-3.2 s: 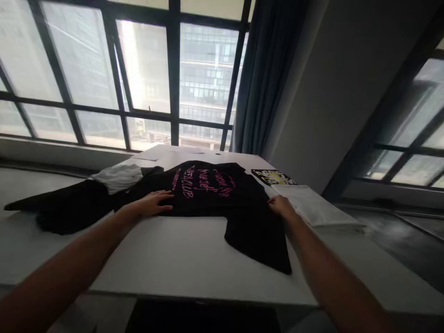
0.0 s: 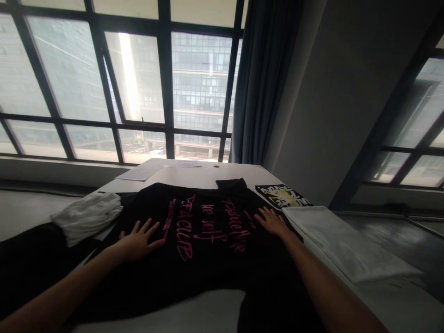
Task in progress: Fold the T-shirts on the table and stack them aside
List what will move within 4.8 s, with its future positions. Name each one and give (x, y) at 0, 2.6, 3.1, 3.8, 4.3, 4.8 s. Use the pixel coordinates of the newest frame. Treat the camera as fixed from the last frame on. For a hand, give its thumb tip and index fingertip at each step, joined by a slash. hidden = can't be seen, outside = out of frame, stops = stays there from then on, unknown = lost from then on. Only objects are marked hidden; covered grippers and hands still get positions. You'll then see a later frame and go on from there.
black T-shirt with pink lettering: (205, 240) (203, 227) (201, 245) (196, 243) (196, 242) (193, 245)
right hand: (256, 216)/(260, 210) (311, 249)/(300, 239) (328, 274)/(314, 254) (282, 238)/(278, 236) (264, 222)/(258, 212) (248, 215)/(243, 211)

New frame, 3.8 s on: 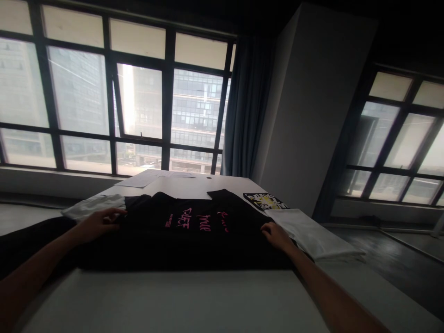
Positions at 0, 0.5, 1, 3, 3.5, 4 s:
left hand: (121, 225)/(123, 214) (129, 236)/(129, 231) (127, 228)/(125, 229) unknown
right hand: (263, 231)/(261, 231) (249, 219)/(245, 212) (236, 214)/(232, 211) (234, 215)/(233, 214) stops

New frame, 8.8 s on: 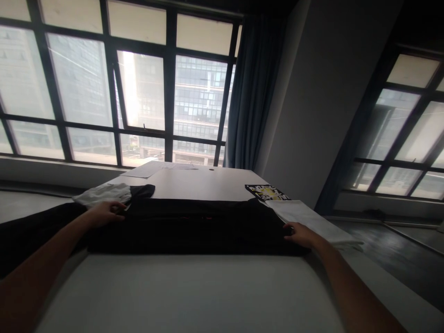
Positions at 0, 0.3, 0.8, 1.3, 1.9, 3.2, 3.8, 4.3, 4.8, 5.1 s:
black T-shirt with pink lettering: (198, 227) (201, 228) (198, 230) (195, 225) (202, 232) (196, 232) (197, 231) (198, 228) (196, 225) (194, 210)
left hand: (123, 218)/(124, 210) (145, 216)/(145, 207) (167, 224)/(167, 212) (242, 236)/(244, 234) (191, 209)/(188, 205) (160, 206)/(158, 200) (159, 205)/(157, 199) (153, 199)/(154, 198) (145, 202)/(148, 202) (142, 201)/(149, 197)
right hand: (285, 238)/(283, 230) (276, 226)/(275, 221) (268, 228)/(269, 221) (270, 226)/(268, 220) (260, 218)/(260, 214) (245, 196)/(245, 199) (237, 217)/(243, 211) unknown

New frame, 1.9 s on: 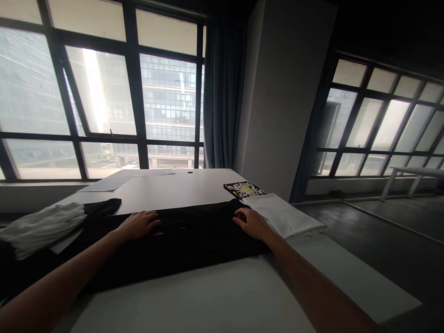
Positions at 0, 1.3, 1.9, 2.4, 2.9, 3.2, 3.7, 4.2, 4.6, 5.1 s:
black T-shirt with pink lettering: (173, 245) (170, 245) (171, 244) (170, 241) (166, 239) (165, 222) (154, 226) (156, 226) (170, 234) (186, 242)
left hand: (160, 222)/(159, 217) (124, 223)/(123, 216) (122, 222)/(122, 215) (111, 217)/(113, 216) (97, 224)/(101, 223) (94, 222)/(104, 216) (89, 236)/(100, 228) (102, 245)/(104, 241) (113, 270)/(117, 265) (145, 293)/(144, 287)
right hand: (234, 219)/(234, 215) (221, 197)/(222, 199) (213, 221)/(219, 213) unknown

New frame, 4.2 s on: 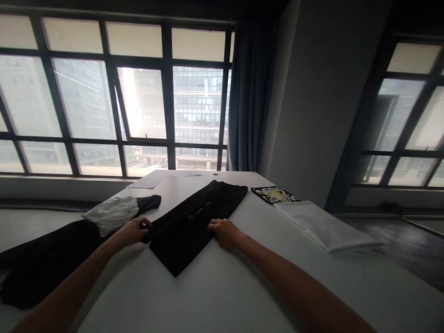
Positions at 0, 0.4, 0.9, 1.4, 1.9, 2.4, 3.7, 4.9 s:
black T-shirt with pink lettering: (196, 222) (210, 231) (227, 240) (228, 241) (228, 240) (231, 260) (227, 234) (223, 238)
left hand: (157, 232)/(157, 230) (169, 255)/(170, 251) (201, 278)/(198, 273) (187, 303)/(200, 294) (191, 260)/(198, 261) (191, 272)/(197, 271) (196, 265)/(197, 262) (222, 266)/(221, 242)
right hand: (218, 236)/(208, 234) (247, 234)/(237, 235) (248, 249)/(241, 230) (255, 267)/(241, 255) (272, 267)/(252, 252) (275, 260)/(267, 257) (270, 269)/(277, 256) (226, 249)/(225, 230)

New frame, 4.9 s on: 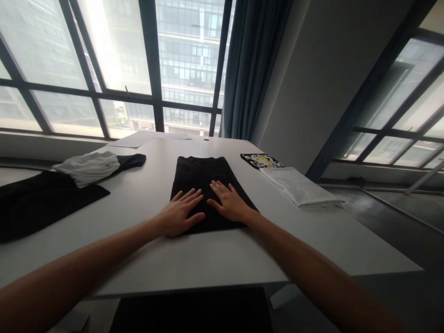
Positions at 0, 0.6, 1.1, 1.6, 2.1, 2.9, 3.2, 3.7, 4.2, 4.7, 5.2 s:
black T-shirt with pink lettering: (206, 191) (210, 194) (209, 195) (201, 183) (201, 178) (204, 186) (206, 200) (206, 202) (206, 202) (207, 203) (212, 203)
left hand: (202, 213)/(204, 195) (169, 204)/(181, 195) (175, 205)/(183, 205) (176, 181)/(173, 175) (175, 180)/(173, 171) (189, 200)/(193, 199) (211, 215)/(215, 199) (190, 199)/(185, 186) (184, 193)/(179, 182) (202, 213)/(208, 196) (191, 200)/(198, 193)
right hand: (208, 201)/(209, 186) (250, 198)/(237, 186) (244, 200)/(239, 199) (227, 182)/(230, 175) (229, 180)/(229, 171) (238, 200)/(236, 198) (213, 199)/(213, 183) (221, 192)/(229, 183) (206, 179)/(211, 175) (224, 181)/(231, 177) (229, 180)/(232, 189)

